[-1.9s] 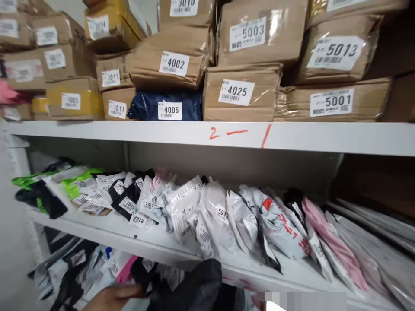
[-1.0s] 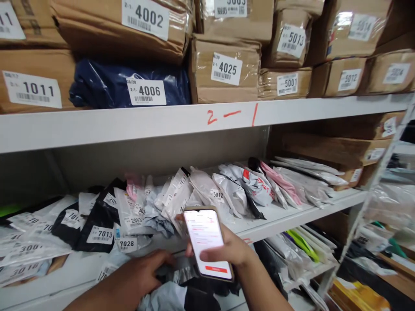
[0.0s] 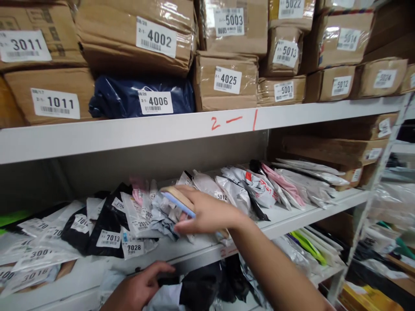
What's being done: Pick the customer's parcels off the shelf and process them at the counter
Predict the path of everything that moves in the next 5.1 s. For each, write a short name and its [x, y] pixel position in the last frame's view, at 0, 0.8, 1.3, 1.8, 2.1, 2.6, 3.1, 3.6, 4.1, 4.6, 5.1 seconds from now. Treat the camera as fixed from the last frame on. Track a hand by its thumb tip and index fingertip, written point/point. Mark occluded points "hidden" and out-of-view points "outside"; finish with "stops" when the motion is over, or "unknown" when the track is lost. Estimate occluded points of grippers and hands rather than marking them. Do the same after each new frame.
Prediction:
smartphone: [178, 202] [159, 180] [190, 253] outside outside hidden hidden hidden hidden hidden hidden
white mailer labelled 4030: [184, 182] [176, 213] [217, 259] outside outside hidden hidden hidden hidden hidden hidden
bunch of black and grey mailer bags: [188, 291] [207, 274] [239, 288] [277, 303] outside outside outside outside outside outside outside
left hand: [162, 289]/[171, 272] [195, 292]/[199, 238] unknown
right hand: [176, 232]/[165, 198] [165, 208]/[156, 188] unknown

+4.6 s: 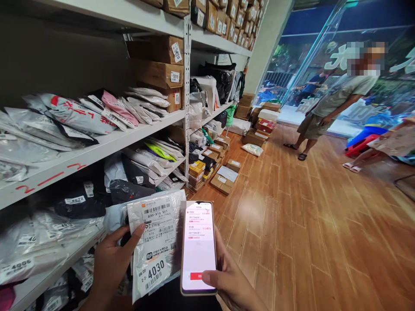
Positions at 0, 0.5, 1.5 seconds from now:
smartphone: [198, 248] [195, 251] [156, 236]
white mailer labelled 4030: [156, 244] [156, 243] [103, 256]
bunch of black and grey mailer bags: [117, 219] [116, 219] [35, 269]
left hand: [143, 227]/[139, 227] [143, 226]/[138, 226] [77, 256]/[73, 265]
right hand: [205, 279]/[204, 220] [208, 220]/[193, 226] [180, 204]/[153, 217]

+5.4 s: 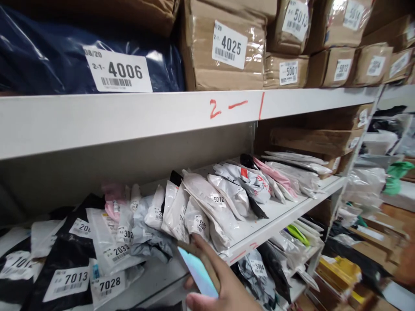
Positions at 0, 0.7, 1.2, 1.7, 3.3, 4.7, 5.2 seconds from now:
smartphone: [198, 270] [212, 269] [212, 256] [211, 260] [198, 196] [191, 215] [192, 212]
white mailer labelled 4030: hidden hidden [157, 307] [176, 289] [216, 246] [228, 273] [224, 280]
bunch of black and grey mailer bags: hidden hidden [188, 249] [180, 262] [221, 233] [220, 249] [216, 247]
right hand: [188, 303]/[193, 236] [210, 281]/[198, 241] [206, 263]/[200, 239] [206, 269]/[201, 244] [208, 204]/[211, 196] [212, 217]/[184, 213] [214, 216]/[189, 211]

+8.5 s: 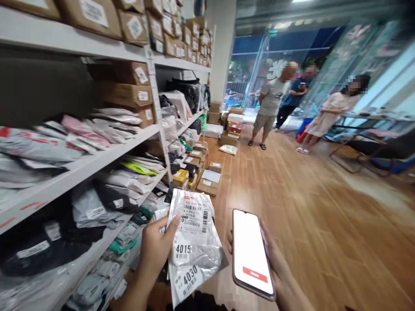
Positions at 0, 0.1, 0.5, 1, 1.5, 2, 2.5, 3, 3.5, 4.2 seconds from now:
smartphone: [252, 253] [259, 262] [285, 256] [274, 201] [282, 176] [317, 159] [329, 144] [329, 138] [348, 135] [365, 125]
white mailer labelled 4030: [190, 278] [207, 272] [240, 246] [247, 191] [261, 163] [296, 149] [308, 139] [315, 128] [333, 126] [348, 119]
small white mailer labelled 4015: [193, 229] [207, 227] [237, 213] [249, 175] [267, 154] [301, 142] [312, 133] [319, 124] [336, 123] [349, 116]
bunch of black and grey mailer bags: [163, 220] [179, 213] [216, 198] [235, 163] [257, 145] [291, 134] [303, 126] [312, 118] [331, 117] [344, 111]
left hand: [178, 217]/[178, 229] [195, 215]/[193, 226] [231, 201]/[225, 205] [246, 166]/[241, 170] [264, 147]/[260, 153] [300, 136]/[294, 141] [311, 128]/[304, 132] [318, 119]/[312, 123] [336, 119]/[329, 122] [350, 112]/[342, 116]
right hand: [253, 220]/[235, 231] [261, 228]/[247, 238] [305, 271]/[286, 233] [283, 191]/[277, 183] [288, 160]/[286, 163] [325, 145]/[322, 148] [336, 132]/[335, 134] [346, 125]/[340, 129] [368, 125]/[359, 126] [380, 116]/[377, 118]

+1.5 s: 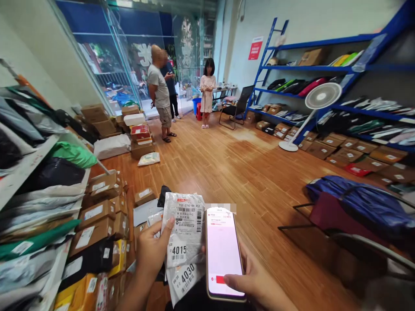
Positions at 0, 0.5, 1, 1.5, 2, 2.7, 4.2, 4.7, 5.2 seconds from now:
smartphone: [224, 253] [229, 179] [224, 147] [218, 133] [223, 122] [225, 107] [226, 94] [222, 95] [222, 92]
white mailer labelled 4030: [185, 275] [210, 171] [209, 139] [206, 118] [214, 109] [217, 98] [221, 84] [220, 83] [219, 81]
small white mailer labelled 4015: [184, 230] [208, 156] [208, 130] [206, 114] [214, 106] [216, 96] [219, 83] [218, 82] [217, 80]
bunch of black and grey mailer bags: [160, 216] [194, 148] [198, 124] [199, 108] [208, 101] [212, 92] [216, 81] stops
left hand: [173, 220]/[173, 223] [204, 148]/[201, 155] [204, 125]/[202, 130] [204, 109]/[201, 114] [212, 102]/[210, 106] [215, 93]/[212, 97] [219, 81]/[217, 84] unknown
right hand: [228, 282]/[217, 227] [234, 160]/[228, 154] [226, 127]/[224, 125] [222, 109]/[221, 114] [230, 102]/[226, 104] [229, 92]/[228, 94] [228, 83]/[227, 84] [222, 85]/[223, 86] unknown

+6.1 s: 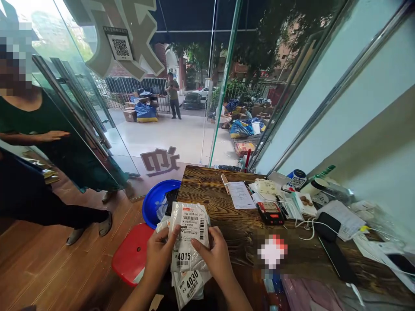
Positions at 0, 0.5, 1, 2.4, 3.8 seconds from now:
white mailer labelled 4030: [191, 280] [173, 234] [170, 232] [190, 226] hidden
small white mailer labelled 4015: [190, 237] [210, 216] [210, 204] [213, 218] hidden
bunch of black and grey mailer bags: [165, 232] [163, 211] [152, 217] [179, 242] [187, 219]
left hand: [179, 228]/[179, 239] [170, 221]/[168, 220] [161, 222]/[155, 221] [182, 211]/[176, 212] [176, 212]/[174, 220]
right hand: [194, 239]/[199, 234] [215, 218]/[218, 215] [216, 204]/[217, 201] [206, 223]/[206, 217] unknown

